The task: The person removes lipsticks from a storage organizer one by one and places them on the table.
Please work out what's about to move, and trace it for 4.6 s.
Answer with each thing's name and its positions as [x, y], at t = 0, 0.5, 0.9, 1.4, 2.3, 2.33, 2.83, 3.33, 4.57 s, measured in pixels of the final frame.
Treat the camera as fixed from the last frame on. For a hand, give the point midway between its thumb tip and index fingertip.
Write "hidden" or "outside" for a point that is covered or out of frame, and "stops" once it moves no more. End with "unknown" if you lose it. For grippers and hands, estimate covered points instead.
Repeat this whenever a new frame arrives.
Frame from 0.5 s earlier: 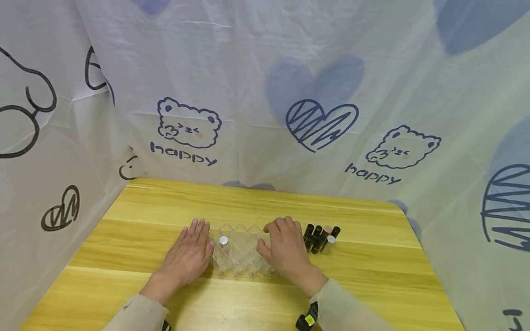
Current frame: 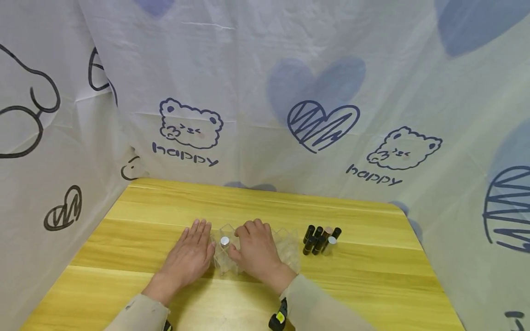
silver-capped lipstick: [225, 243] [225, 242] [225, 242] [223, 238] [224, 235] [224, 235] [230, 232] [245, 233] [310, 242]
right hand: [234, 237] [229, 238] [228, 239] [227, 235] [227, 231] [227, 231] [233, 229] [248, 230] [308, 240]

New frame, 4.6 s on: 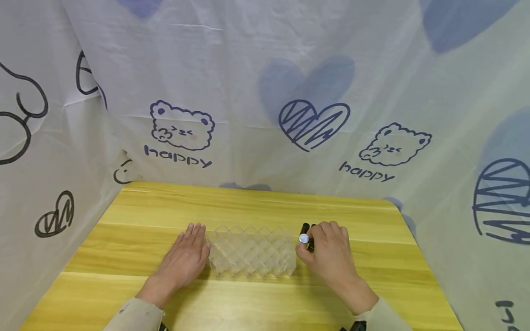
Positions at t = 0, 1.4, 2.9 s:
silver-capped lipstick: [304, 240] [336, 242] [336, 241]
right hand: [302, 238] [333, 240] [331, 238]

